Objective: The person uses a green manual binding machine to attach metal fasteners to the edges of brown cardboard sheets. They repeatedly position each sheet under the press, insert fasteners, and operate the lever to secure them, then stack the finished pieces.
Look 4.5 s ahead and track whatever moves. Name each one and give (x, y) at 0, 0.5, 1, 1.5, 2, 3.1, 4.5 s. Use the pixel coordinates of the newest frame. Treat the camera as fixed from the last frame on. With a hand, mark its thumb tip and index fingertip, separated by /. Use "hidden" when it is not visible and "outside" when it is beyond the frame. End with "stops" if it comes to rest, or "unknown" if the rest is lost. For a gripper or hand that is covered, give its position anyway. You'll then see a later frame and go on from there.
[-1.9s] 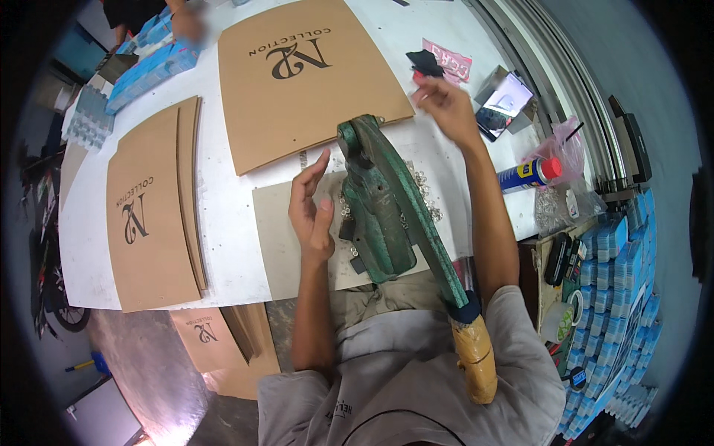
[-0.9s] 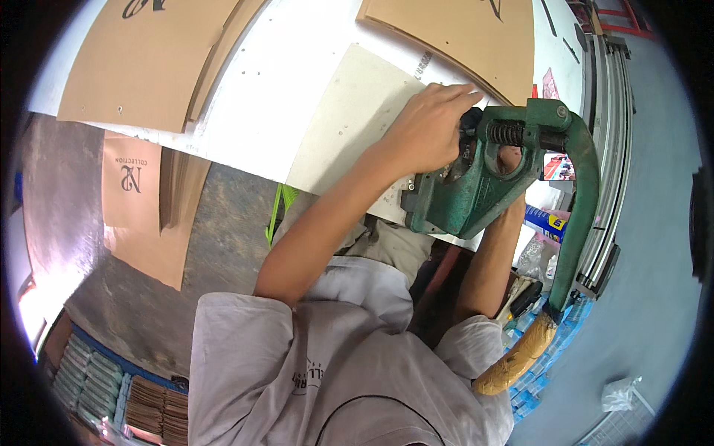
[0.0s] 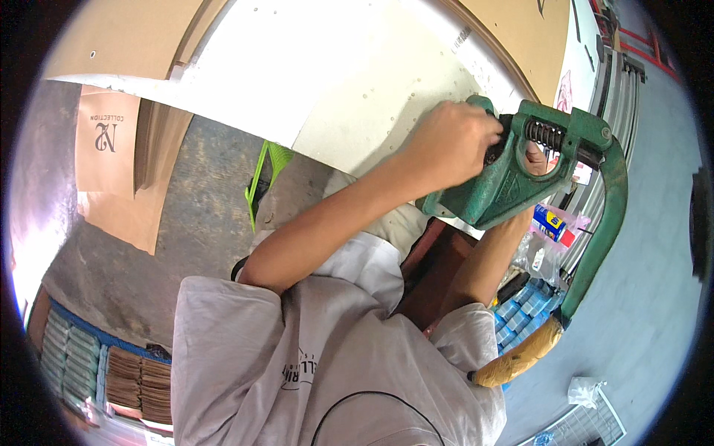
black cloth rag: (498, 139) (505, 128) (500, 120) (503, 144) (497, 122) (506, 102) (460, 81)
left hand: (490, 142)/(493, 134) (492, 124)/(496, 113) (494, 119)/(494, 111) (501, 136)/(509, 127) (493, 151)/(499, 146) (491, 127)/(507, 99) (449, 80)/(457, 62)
right hand: (514, 140)/(514, 119) (521, 144)/(519, 123) (526, 140)/(520, 118) (532, 152)/(518, 130) (538, 192)/(529, 167) (540, 180)/(538, 171) (501, 178)/(506, 178)

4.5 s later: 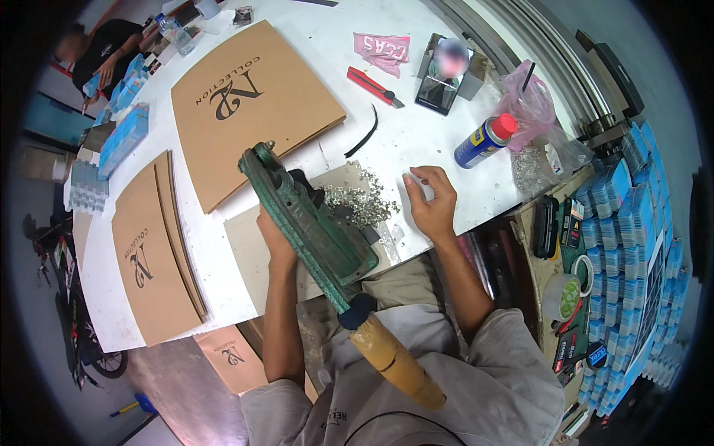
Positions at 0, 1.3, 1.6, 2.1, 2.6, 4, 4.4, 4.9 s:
black cloth rag: (305, 184) (304, 187) (302, 184) (300, 185) (300, 190) (312, 274) (402, 185) (403, 99)
left hand: (293, 200)/(283, 187) (300, 199)/(274, 188) (276, 185)/(280, 167) (285, 197)/(273, 185) (299, 202)/(264, 197) (320, 285)/(304, 273) (300, 306)/(308, 286) (287, 291)/(291, 281)
right hand: (408, 179)/(412, 172) (405, 180)/(408, 174) (404, 180)/(407, 173) (403, 182)/(406, 176) (402, 180)/(406, 177) (349, 310)/(346, 283) (408, 188)/(417, 162) (381, 132)/(381, 122)

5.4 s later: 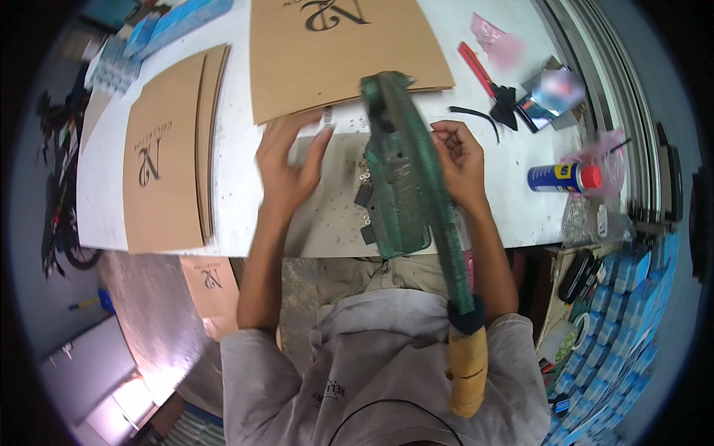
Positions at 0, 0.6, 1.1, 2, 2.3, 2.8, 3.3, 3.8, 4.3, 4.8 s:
brown printed paper bag: (340, 45) (343, 43) (330, 68) (333, 93) (324, 101) (328, 100) (323, 88) (325, 86) (347, 82) (371, 80)
left hand: (325, 137)/(318, 119) (354, 106)/(366, 86) (344, 119)/(363, 110) (385, 154)/(381, 138) (380, 158)/(373, 143) (375, 157)/(378, 145) (308, 153)/(325, 126) (287, 142)/(318, 116) (329, 140)/(350, 124) (363, 142)/(377, 128)
right hand: (430, 137)/(427, 133) (395, 162)/(405, 151) (428, 126)/(425, 119) (424, 143)/(424, 146) (520, 221)/(518, 172) (531, 417)/(499, 289) (464, 148)/(466, 141) (427, 150)/(423, 148) (422, 138)/(424, 129) (431, 130)/(427, 133)

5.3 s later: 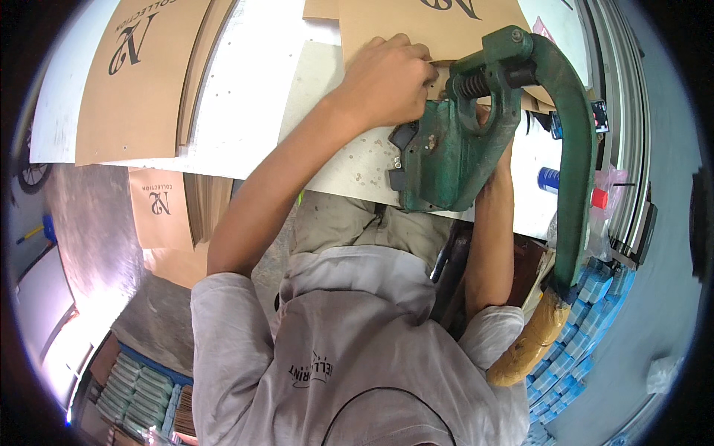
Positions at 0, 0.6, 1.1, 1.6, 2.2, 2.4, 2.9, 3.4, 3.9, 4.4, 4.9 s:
brown printed paper bag: (435, 28) (433, 32) (419, 33) (417, 29) outside (367, 9) (379, 4) (383, 24) (387, 26) (394, 16) (417, 18)
green press lever with taped handle: (577, 195) (577, 195) (577, 195) (577, 195) (577, 195) (577, 195) (577, 195) (577, 195) (522, 186) (568, 199) (568, 199)
left hand: (413, 84)/(429, 75) (428, 100)/(426, 82) (420, 97)/(417, 83) (413, 91)/(422, 76) outside (427, 58)/(421, 59) (369, 47)/(392, 33) (421, 97)/(428, 85) (426, 104)/(431, 89) (381, 84)/(400, 65) (381, 61)/(425, 49)
right hand: (474, 102)/(469, 102) (474, 102)/(477, 102) (570, 194)/(571, 152) (596, 331)/(613, 247) (470, 106)/(481, 101) (471, 99)/(472, 90) (457, 106)/(457, 95) (471, 107)/(463, 104) (453, 297)/(458, 242) (497, 129)/(499, 122) (453, 114)/(458, 97)

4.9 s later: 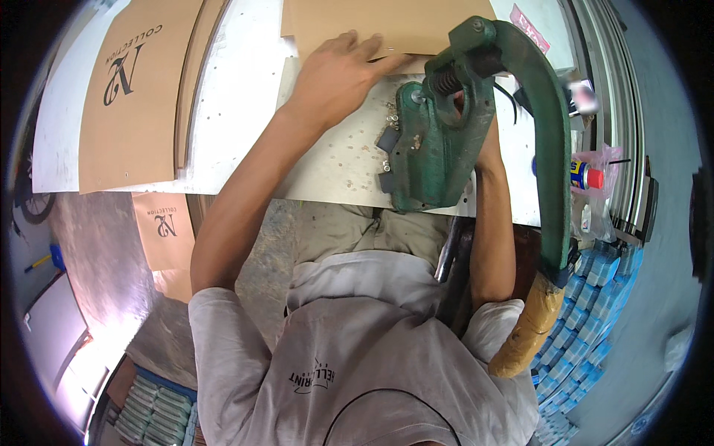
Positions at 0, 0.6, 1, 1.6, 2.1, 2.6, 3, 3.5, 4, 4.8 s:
brown printed paper bag: (390, 22) (418, 26) (409, 33) (406, 20) (93, 63) (135, 83) (136, 85) (135, 81) (137, 71) (151, 59)
stack of brown paper bags: (139, 84) (139, 84) (139, 84) (139, 84) (139, 84) (139, 84) (139, 84) (139, 84) (189, 46) (162, 53)
left hand: (361, 69)/(402, 52) (400, 77)/(413, 66) (409, 103)/(407, 86) (401, 91)/(406, 78) (108, 132)/(104, 133) (138, 173)/(137, 172) (136, 179)/(135, 179) (134, 179)/(137, 182) (184, 86)/(168, 89) (190, 90)/(185, 87)
right hand: (437, 112)/(441, 95) (454, 94)/(447, 96) (491, 148)/(483, 138) (623, 286)/(603, 182) (523, 190)/(506, 174) (513, 183)/(500, 170) (507, 184)/(497, 177) (489, 181)/(489, 175) (491, 185)/(485, 183) (477, 183)/(478, 180)

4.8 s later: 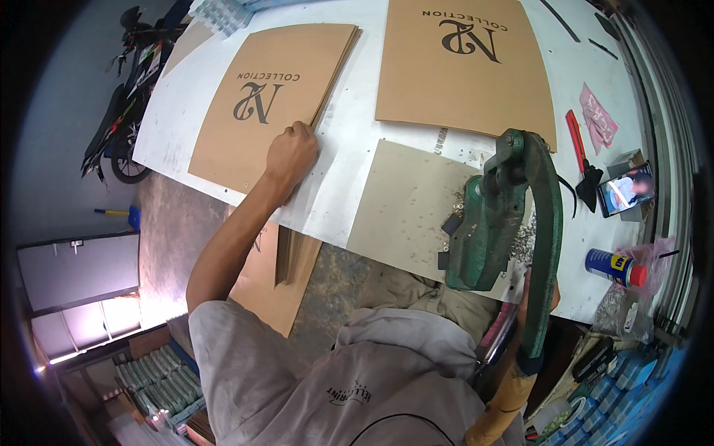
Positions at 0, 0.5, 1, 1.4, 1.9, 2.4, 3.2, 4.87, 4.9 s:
brown printed paper bag: (271, 106) (270, 106) (265, 115) (277, 107) (271, 121) (269, 122) (266, 112) (276, 116) (276, 116)
stack of brown paper bags: (281, 111) (277, 117) (269, 120) (279, 111) (272, 125) (272, 125) (272, 116) (280, 119) (280, 119)
left hand: (302, 141)/(297, 138) (318, 120)/(303, 108) (201, 117)/(194, 132) (217, 119)/(209, 141) (210, 119)/(209, 139) (213, 98)/(219, 102) (203, 196)/(194, 148) (445, 130)/(448, 96) (453, 128)/(457, 92)
right hand: (531, 273)/(532, 270) (528, 274)/(531, 269) (426, 352)/(432, 340) (280, 182)/(321, 153) (291, 158)/(329, 138) (280, 163)/(325, 134) (281, 214)/(288, 177) (524, 227)/(525, 221) (523, 227)/(524, 222)

